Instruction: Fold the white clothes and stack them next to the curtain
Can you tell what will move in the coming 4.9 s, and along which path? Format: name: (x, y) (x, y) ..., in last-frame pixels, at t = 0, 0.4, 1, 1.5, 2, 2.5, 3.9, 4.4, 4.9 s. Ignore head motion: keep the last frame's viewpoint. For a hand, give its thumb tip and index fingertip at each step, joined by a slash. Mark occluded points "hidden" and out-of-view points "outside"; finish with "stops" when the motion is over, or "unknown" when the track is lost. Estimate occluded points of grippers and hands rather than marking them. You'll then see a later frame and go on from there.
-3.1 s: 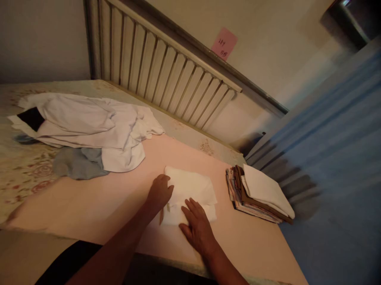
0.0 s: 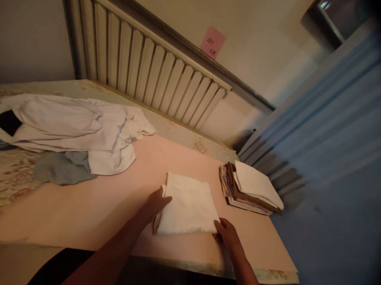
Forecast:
cream-white folded garment: (188, 206) (189, 207) (189, 207) (189, 208) (189, 206) (190, 205) (187, 204) (187, 203) (201, 210)
left hand: (171, 199)/(170, 196) (166, 209)/(168, 200) (169, 212)/(169, 199) (166, 230)/(164, 195) (169, 202)/(169, 187) (181, 211)/(184, 198) (168, 201)/(163, 189) (174, 196)/(170, 201) (198, 212)/(185, 201)
right hand: (214, 220)/(212, 223) (215, 223)/(215, 221) (215, 221)/(215, 222) (216, 222)/(215, 222) (216, 222)/(216, 221) (216, 222)/(215, 221) (210, 205)/(213, 201) (208, 207)/(207, 205) (221, 225)/(219, 218)

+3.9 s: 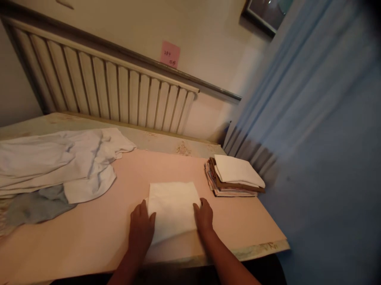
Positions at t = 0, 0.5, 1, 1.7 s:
cream-white folded garment: (173, 209) (175, 207) (190, 211) (198, 213)
left hand: (152, 211)/(146, 201) (157, 204)/(156, 210) (178, 213)/(169, 206) (187, 205)/(181, 199)
right hand: (196, 204)/(199, 199) (194, 206)/(194, 204) (208, 219)/(206, 214) (212, 214)/(209, 209)

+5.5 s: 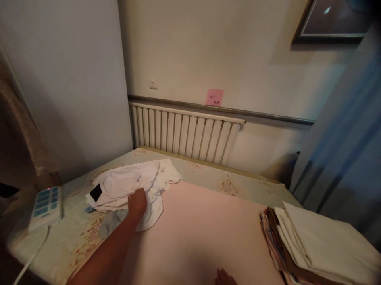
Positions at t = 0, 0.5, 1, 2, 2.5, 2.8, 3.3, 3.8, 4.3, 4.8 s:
white collared shirt with blue label: (128, 187) (132, 192) (184, 277) outside hidden outside (229, 165) (225, 255) outside outside
left hand: (142, 195)/(143, 193) (155, 179)/(157, 180) unknown

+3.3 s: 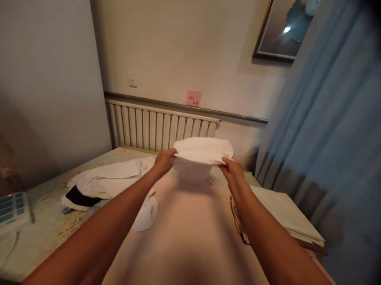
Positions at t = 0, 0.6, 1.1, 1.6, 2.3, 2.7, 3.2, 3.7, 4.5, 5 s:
white collared shirt with blue label: (199, 156) (194, 221) (206, 260) (199, 236) (195, 195) (195, 221) (195, 228) (195, 228) (192, 227) (192, 228)
left hand: (174, 156)/(177, 155) (164, 251)/(172, 249) outside (176, 197)/(176, 198) (169, 205)/(174, 204) (163, 251)/(171, 248) (158, 276)/(168, 261) (161, 249)/(161, 247) (170, 221)/(169, 225) (168, 221)/(167, 227)
right hand: (222, 158)/(225, 153) (220, 252)/(220, 241) outside/(245, 262) (225, 194)/(229, 191) (217, 209)/(218, 204) (221, 253)/(220, 244) (232, 263)/(233, 262) (233, 248)/(231, 246) (218, 224)/(216, 227) (219, 229)/(218, 232)

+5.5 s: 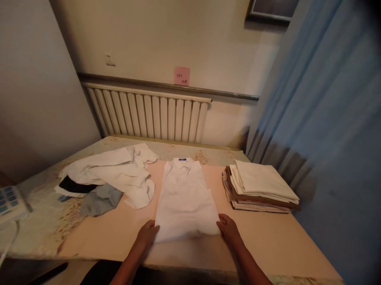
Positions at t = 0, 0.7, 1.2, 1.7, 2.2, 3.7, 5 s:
white collared shirt with blue label: (186, 202) (186, 214) stops
right hand: (218, 222)/(215, 218) (223, 240)/(219, 234) (222, 237)/(218, 233) unknown

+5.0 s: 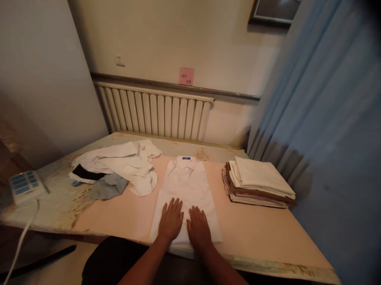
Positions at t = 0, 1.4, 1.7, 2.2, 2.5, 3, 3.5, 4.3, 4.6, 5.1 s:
left hand: (181, 212)/(182, 202) (196, 221)/(196, 209) (191, 221)/(192, 208) (180, 218)/(180, 206) (174, 214)/(173, 202) stops
right hand: (189, 219)/(189, 210) (202, 218)/(202, 208) (202, 218)/(202, 208) (202, 218)/(202, 208) (203, 218)/(202, 209) (186, 220)/(188, 210) (183, 223)/(183, 211) (199, 223)/(199, 213) (187, 221)/(186, 210) (191, 219)/(190, 209)

